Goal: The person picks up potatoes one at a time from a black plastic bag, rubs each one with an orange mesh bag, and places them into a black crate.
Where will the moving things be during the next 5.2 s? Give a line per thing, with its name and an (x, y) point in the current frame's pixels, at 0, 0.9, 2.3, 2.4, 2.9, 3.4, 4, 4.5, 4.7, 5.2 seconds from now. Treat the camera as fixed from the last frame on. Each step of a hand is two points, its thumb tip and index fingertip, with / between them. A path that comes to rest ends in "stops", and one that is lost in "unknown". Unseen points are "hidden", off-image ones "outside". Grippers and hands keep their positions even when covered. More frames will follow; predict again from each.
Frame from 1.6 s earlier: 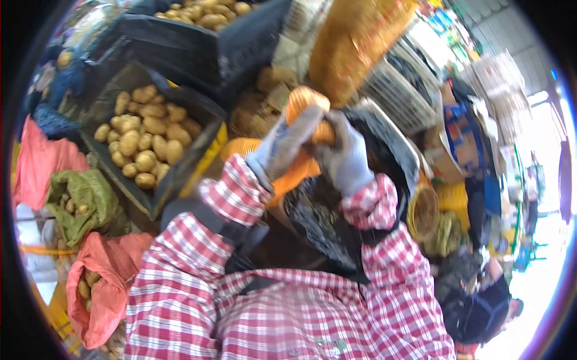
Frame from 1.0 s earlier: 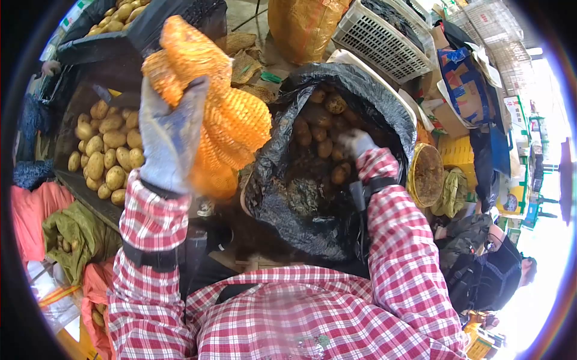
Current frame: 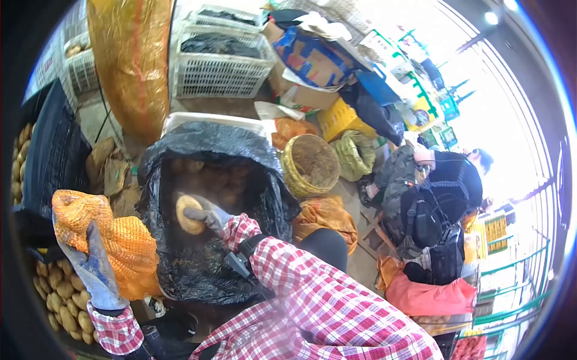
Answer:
orange mesh bag: (110, 238) (119, 252) (117, 229) (115, 244) (124, 245) (121, 247) (117, 251) (118, 250) (120, 249) (111, 246)
large oval potato: (189, 214) (163, 217) (152, 223) (161, 221) (162, 194) (153, 214) (160, 198) (136, 239) (136, 233) (164, 201)
left hand: (87, 228)/(62, 213) (169, 223)/(153, 208) (133, 200)/(129, 194) (158, 221)/(144, 206) (124, 213)/(121, 208) (130, 214)/(120, 203) (112, 209)/(105, 200) (107, 210)/(113, 199) (111, 213)/(119, 200) (105, 206)/(96, 195)
right hand: (184, 211)/(179, 200) (157, 220)/(151, 197) (146, 226)/(150, 197) (154, 206)/(155, 182) (170, 178)/(152, 172) (159, 193)/(144, 190) (170, 174)/(155, 177) (136, 254)/(128, 212) (142, 253)/(136, 187) (174, 184)/(152, 185)

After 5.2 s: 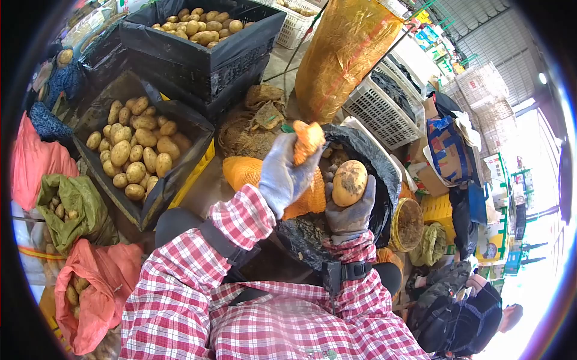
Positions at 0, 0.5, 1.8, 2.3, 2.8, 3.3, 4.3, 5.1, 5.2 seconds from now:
orange mesh bag: (288, 175) (271, 180) (273, 187) (282, 174) (267, 184) (269, 189) (243, 195) (226, 193) (230, 184)
large oval potato: (349, 183) (341, 196) hidden (331, 208) (338, 207) (343, 198) (354, 179) (160, 132) (160, 132)
left hand: (317, 148)/(311, 134) (334, 193)/(331, 174) (350, 204)/(343, 189) (290, 127)/(292, 123) (322, 188)/(321, 170) (340, 203)/(338, 182) (314, 194)/(311, 179) (297, 184)/(289, 171) (291, 165)/(280, 154)
right hand: (368, 178)/(348, 165) (366, 175)/(339, 166) (328, 187)/(301, 179) (353, 193)/(315, 185) (357, 188)/(329, 174) (312, 195)/(313, 178) (339, 176)/(334, 163) (300, 129)/(290, 122) (341, 146)/(332, 137)

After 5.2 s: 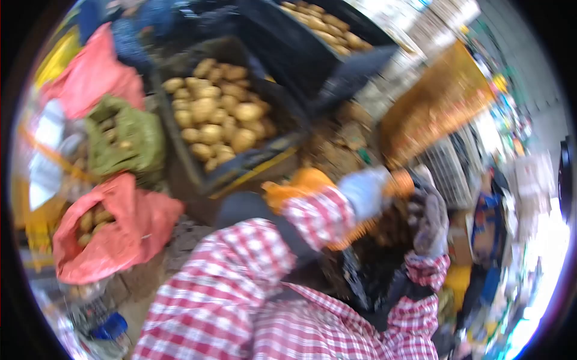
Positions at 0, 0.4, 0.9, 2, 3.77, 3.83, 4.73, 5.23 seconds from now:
orange mesh bag: (325, 191) (380, 176) (385, 160) (384, 203) (348, 201) (349, 201) (385, 203) (375, 208)
oval yellow potato: hidden hidden hidden hidden (405, 235) (397, 237) (388, 242) (397, 240)
left hand: (387, 197)/(380, 183) (397, 153)/(395, 132) (387, 153)/(385, 133) (412, 228)/(416, 214) (406, 215)/(404, 206) (409, 223)/(406, 208) (426, 213)/(419, 211) (418, 223)/(412, 210)
right hand: (434, 197)/(426, 186) (407, 236)/(409, 232) (360, 221)/(365, 213) (413, 227)/(403, 211) (422, 232)/(413, 211) (420, 229)/(405, 210) (410, 226)/(397, 213) (413, 232)/(407, 219)

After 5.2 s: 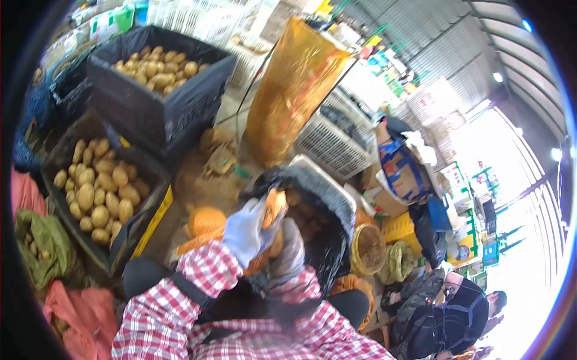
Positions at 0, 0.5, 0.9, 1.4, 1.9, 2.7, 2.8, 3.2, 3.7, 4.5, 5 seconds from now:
orange mesh bag: (230, 225) (232, 227) (220, 222) (209, 227) (208, 226) (216, 195) (218, 191) (237, 176) (250, 199) (231, 235) (222, 211)
oval yellow potato: (275, 241) (304, 212) (294, 222) (279, 227) (194, 59) hidden hidden hidden hidden hidden hidden
dirt-speckled potato: hidden hidden hidden hidden hidden hidden hidden hidden (284, 213) (267, 239) (277, 224)
left hand: (280, 218)/(270, 208) (259, 202)/(261, 197) (260, 214)/(253, 193) (274, 213)/(266, 204) (240, 205)/(235, 204) (214, 174)/(208, 160) (211, 173)/(205, 159) (249, 179)/(247, 168) (252, 166)/(257, 168) (265, 214)/(262, 208) (253, 190)/(254, 182)
right hand: (284, 227)/(276, 217) (328, 205)/(307, 193) (306, 212)/(295, 207) (283, 212)/(277, 205) (292, 88)/(278, 73) (263, 235)/(269, 230) (257, 240)/(261, 234) (249, 245)/(247, 239) (278, 225)/(288, 200) (254, 250)/(265, 221) (279, 220)/(282, 208)

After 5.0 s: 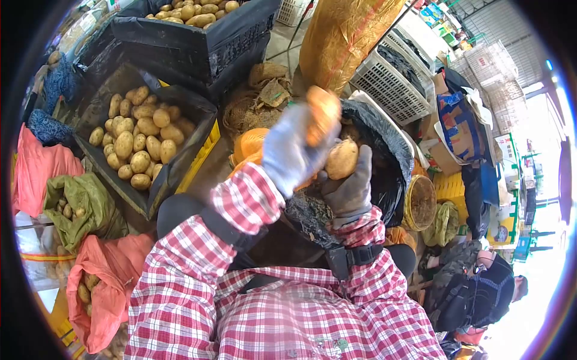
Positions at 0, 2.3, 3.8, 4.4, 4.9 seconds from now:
orange mesh bag: (284, 139) (265, 162) (299, 139) (277, 106) (289, 116)
dirt-speckled potato: (342, 159) (362, 145) hidden hidden hidden
left hand: (322, 116)/(323, 109) (329, 156)/(327, 144) (326, 137)/(318, 107) (272, 100)/(266, 83) (279, 100)/(278, 97)
right hand: (346, 155)/(348, 143) (352, 146)/(363, 130) (313, 155)/(315, 123) (337, 176)/(341, 174) (334, 171)/(329, 171)

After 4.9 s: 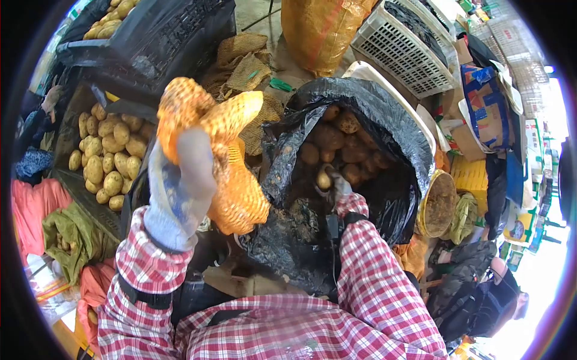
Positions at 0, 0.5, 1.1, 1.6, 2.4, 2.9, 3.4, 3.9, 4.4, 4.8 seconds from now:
orange mesh bag: (216, 148) (237, 211) (219, 224) (244, 235) (263, 233) (261, 246) (224, 243) (223, 223) (222, 221) (194, 220)
oval yellow potato: (324, 178) (302, 245) (310, 245) (317, 244) (294, 232) (317, 199) (331, 207) (344, 215) (357, 222) (281, 262)
left hand: (186, 135)/(200, 116) (312, 211)/(299, 178) (311, 256)/(306, 218) (315, 245)/(299, 220) (253, 183)/(287, 168) (280, 214)/(297, 192) (307, 263)/(301, 236) (307, 252)/(300, 228) (292, 241)/(287, 219) (287, 242)/(276, 212)
right hand: (330, 169)/(325, 166) (323, 228)/(315, 195) (275, 252)/(297, 225) (332, 227)/(317, 215) (316, 231)/(314, 198) (323, 203)/(337, 170) (284, 246)/(306, 222) (327, 252)/(316, 212) (383, 222)/(354, 193) (265, 244)/(283, 209)

